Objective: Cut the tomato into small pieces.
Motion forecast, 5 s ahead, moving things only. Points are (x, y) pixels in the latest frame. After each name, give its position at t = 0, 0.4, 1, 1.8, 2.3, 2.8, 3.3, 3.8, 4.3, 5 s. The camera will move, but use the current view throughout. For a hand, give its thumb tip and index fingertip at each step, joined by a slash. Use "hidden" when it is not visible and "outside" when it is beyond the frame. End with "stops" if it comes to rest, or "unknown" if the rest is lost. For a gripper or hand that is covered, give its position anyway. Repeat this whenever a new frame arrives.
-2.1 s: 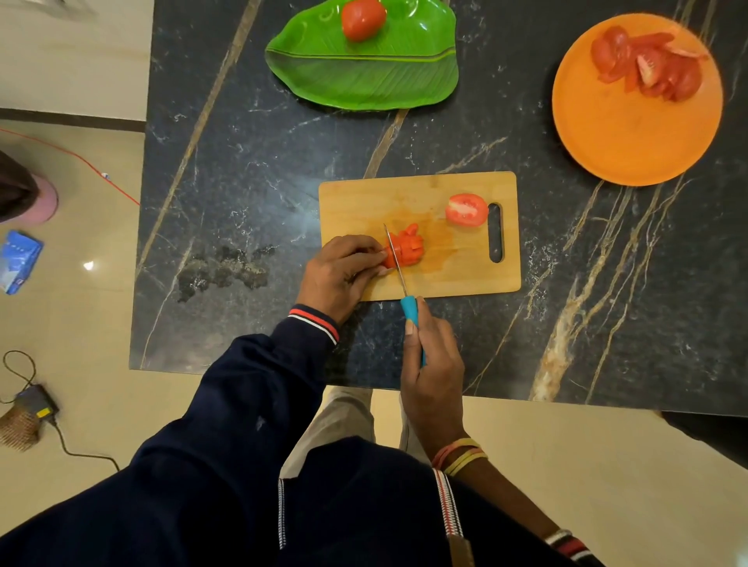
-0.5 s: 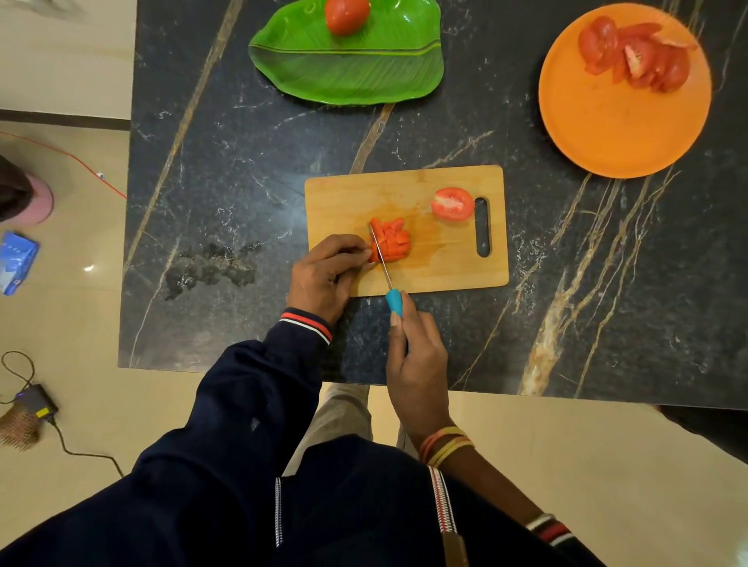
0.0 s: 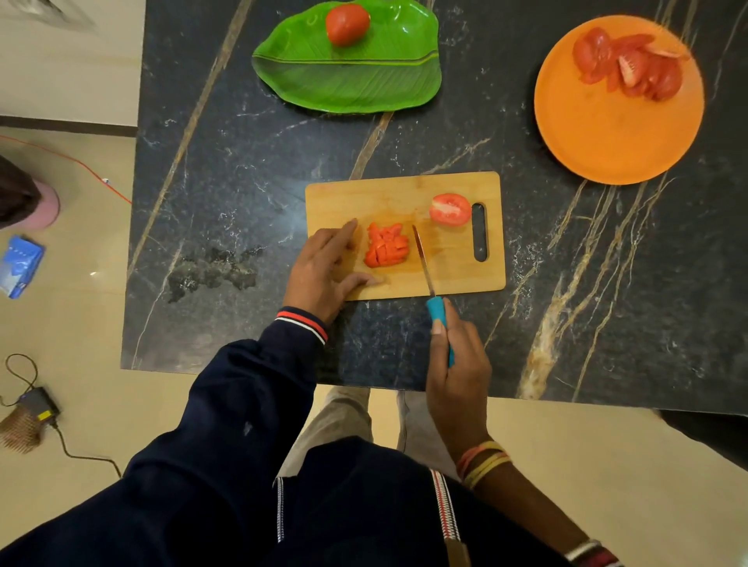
knife with blue handle: (434, 296) (418, 292) (439, 289) (489, 273) (494, 274) (472, 280) (454, 276) (452, 281) (447, 278) (449, 320)
tomato half: (450, 209) (450, 209) (450, 209) (421, 250) (428, 226) (429, 240) stops
left hand: (374, 276)/(353, 225) (375, 265)/(369, 225) (409, 236)/(397, 188) (434, 263)/(417, 225) (417, 230)/(425, 212) (430, 258)/(426, 224) (431, 254)/(419, 223) (421, 253)/(416, 225) stops
right hand: (440, 328)/(446, 301) (424, 322)/(431, 294) (447, 317)/(451, 292) (497, 303)/(507, 276) (505, 303)/(516, 277) (477, 309)/(484, 282) (462, 306)/(466, 277) (457, 312)/(463, 284) (450, 305)/(459, 277) (452, 350)/(459, 322)

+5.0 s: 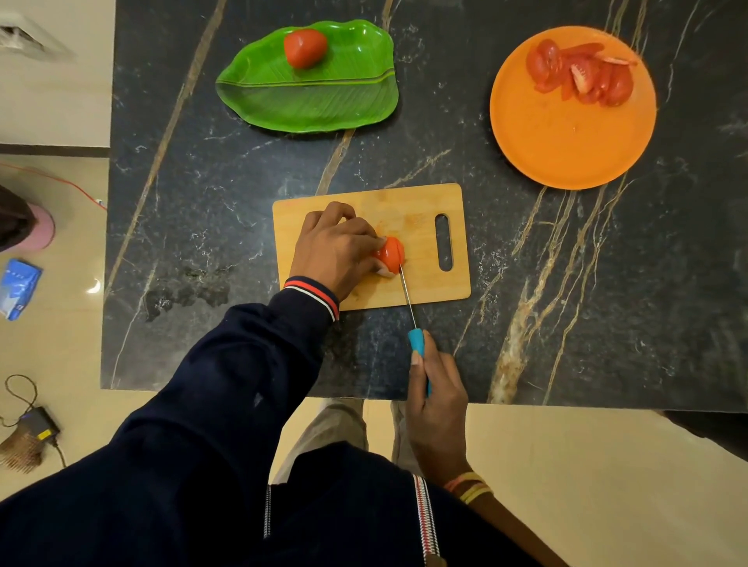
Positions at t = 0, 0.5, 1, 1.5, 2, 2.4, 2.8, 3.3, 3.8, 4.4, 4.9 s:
knife with blue handle: (415, 327) (411, 304) (409, 303) (399, 267) (414, 337) (409, 306) (402, 304) (398, 294) (401, 314) (391, 306) (392, 305)
right hand: (417, 358)/(426, 329) (416, 334)/(424, 306) (412, 332)/(422, 304) (401, 292)/(413, 268) (416, 365)/(425, 338) (412, 337)/(421, 310) (402, 332)/(416, 304) (398, 323)/(411, 295) (399, 346)/(413, 316) (390, 335)/(406, 308) (390, 336)/(407, 310)

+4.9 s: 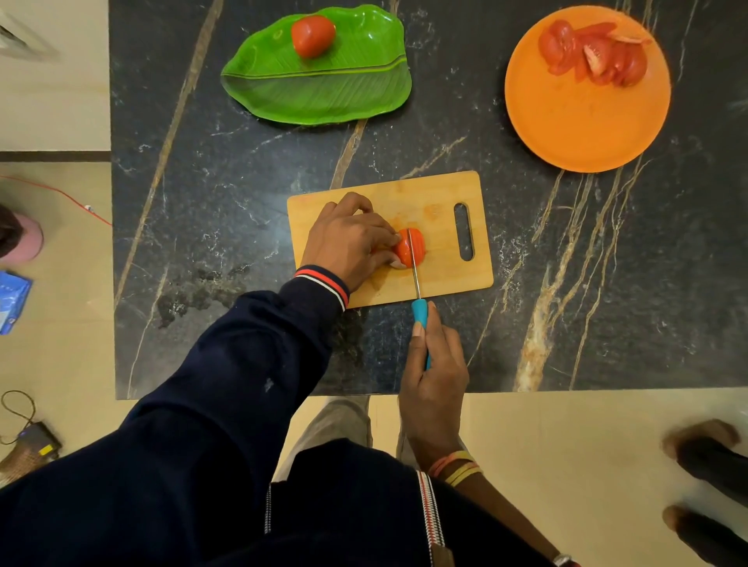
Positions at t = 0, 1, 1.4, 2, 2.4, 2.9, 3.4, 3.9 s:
knife with blue handle: (418, 298) (429, 333) (475, 311) (476, 275) (445, 283) (438, 288) stops
left hand: (398, 256)/(393, 235) (391, 253)/(395, 237) (389, 254)/(435, 241) (428, 242)/(397, 227) (396, 261)/(424, 211) (418, 259)/(410, 214) (416, 255)/(408, 220) (414, 254)/(410, 230)
right hand: (419, 329)/(433, 302) (431, 363)/(437, 338) (481, 343)/(489, 313) (479, 304)/(491, 279) (447, 310)/(457, 283) (444, 316)/(451, 289) (442, 313)/(449, 287) (437, 316)/(448, 290)

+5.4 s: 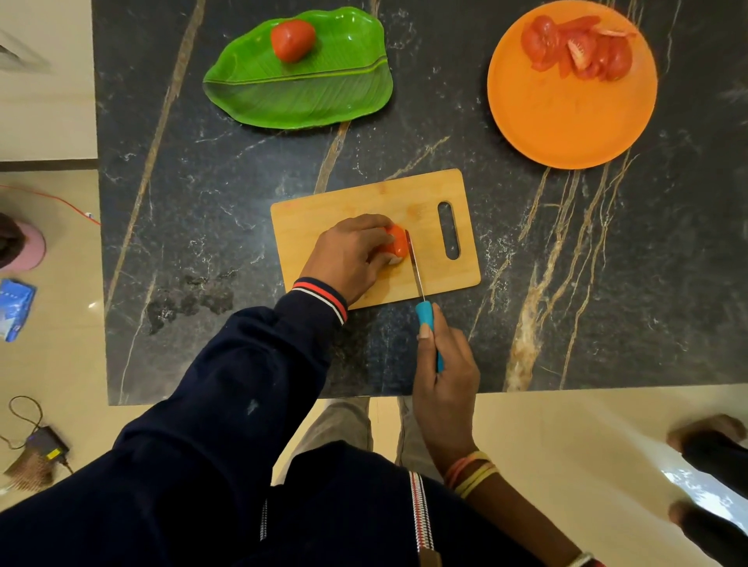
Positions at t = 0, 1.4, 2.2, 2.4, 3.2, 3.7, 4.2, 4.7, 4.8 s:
knife with blue handle: (423, 300) (422, 329) (412, 291) (408, 276) (413, 315) (412, 300) (412, 266) stops
left hand: (392, 255)/(392, 241) (388, 253)/(391, 246) (388, 257)/(392, 248) (389, 253)/(391, 246) (380, 259)/(390, 244) (397, 307)/(388, 241) (400, 284)/(386, 241) (392, 267)/(388, 241) (390, 266)/(387, 241)
right hand: (427, 330)/(436, 302) (427, 358)/(432, 331) (415, 319)/(425, 290) (411, 305)/(422, 277) (416, 347)/(423, 318) (416, 328)/(424, 303) (417, 291)/(427, 267) stops

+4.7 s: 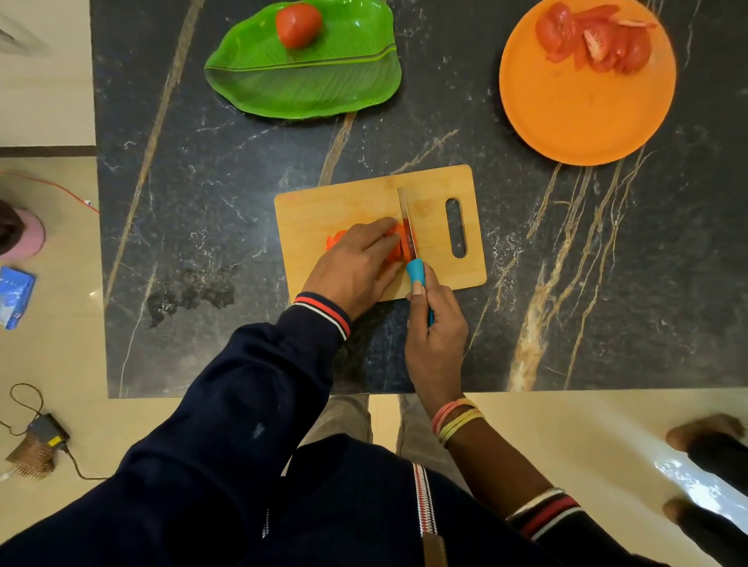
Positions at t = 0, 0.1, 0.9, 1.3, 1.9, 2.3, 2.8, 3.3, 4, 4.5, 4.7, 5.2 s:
knife with blue handle: (415, 260) (414, 262) (411, 261) (412, 263) (413, 277) (412, 270) (412, 281) (417, 314) (441, 301) (435, 304) (435, 307) (461, 296)
tomato half: (399, 242) (400, 242) (400, 242) (400, 241) (401, 242) (400, 242) (400, 243) (400, 243) (404, 243) (403, 236) (404, 234) (418, 238)
left hand: (397, 263)/(393, 236) (395, 261)/(393, 236) (399, 267)/(394, 236) (399, 262)/(394, 238) (401, 279)/(394, 236) (403, 270)/(395, 236) (398, 267)/(392, 238) (397, 264)/(393, 238) (408, 262)/(403, 214) (407, 256)/(390, 200) (413, 247)/(393, 218) (403, 258)/(414, 219)
right hand: (420, 286)/(430, 260) (420, 289)/(429, 263) (416, 288)/(427, 261) (417, 290)/(429, 263) (417, 308)/(428, 280) (416, 299)/(428, 273) (415, 310)/(428, 282) (422, 344)/(430, 316) (443, 329)/(452, 304) (439, 336)/(449, 307) (440, 335)/(446, 307) (465, 327)/(473, 299)

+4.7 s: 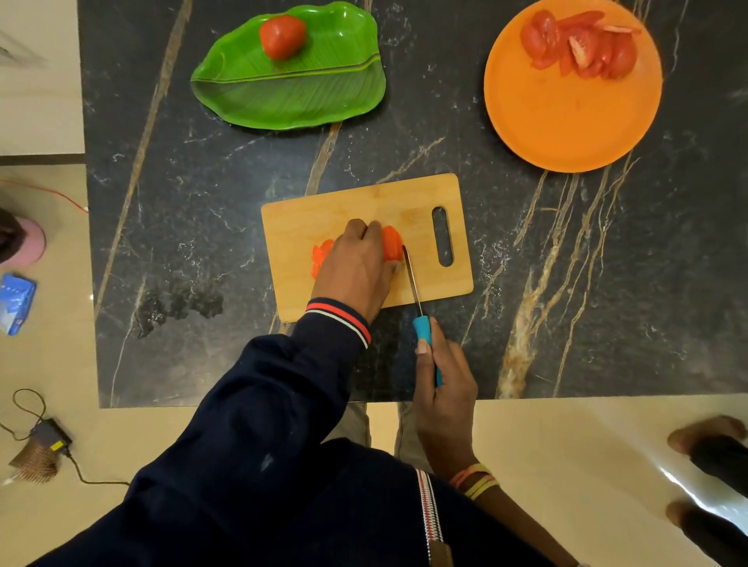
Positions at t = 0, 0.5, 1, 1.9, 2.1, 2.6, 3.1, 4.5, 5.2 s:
knife with blue handle: (421, 316) (447, 305) (425, 306) (437, 320) (434, 332) (424, 336) (429, 332) (434, 323) (428, 298)
tomato half: (389, 243) (404, 247) (394, 246) stops
left hand: (398, 256)/(379, 228) (389, 267)/(399, 228) (388, 262)/(378, 241) (400, 264)/(386, 233) (396, 260)/(388, 229) (391, 274)/(387, 229) (383, 272)/(371, 272) (385, 267)/(388, 247) (382, 250)/(379, 230)
right hand: (426, 344)/(433, 316) (451, 336)/(459, 308) (431, 335)/(438, 306) (444, 351)/(450, 322) (439, 360)/(444, 335) (429, 366)/(435, 337) (437, 362)/(439, 334) (440, 353)/(444, 325) (435, 325)/(442, 296)

